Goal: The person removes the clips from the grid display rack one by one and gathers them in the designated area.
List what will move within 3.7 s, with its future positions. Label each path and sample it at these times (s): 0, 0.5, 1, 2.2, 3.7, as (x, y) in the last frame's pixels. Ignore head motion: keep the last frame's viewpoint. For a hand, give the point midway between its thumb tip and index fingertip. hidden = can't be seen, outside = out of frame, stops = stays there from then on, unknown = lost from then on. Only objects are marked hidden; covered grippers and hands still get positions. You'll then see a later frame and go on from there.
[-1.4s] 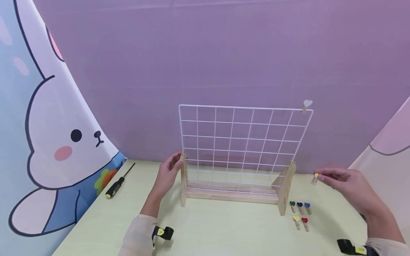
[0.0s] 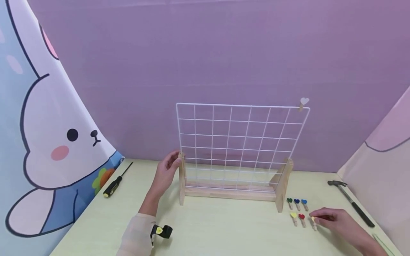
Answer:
right hand: (313, 219) (310, 218) (308, 217) (324, 194) (316, 102)

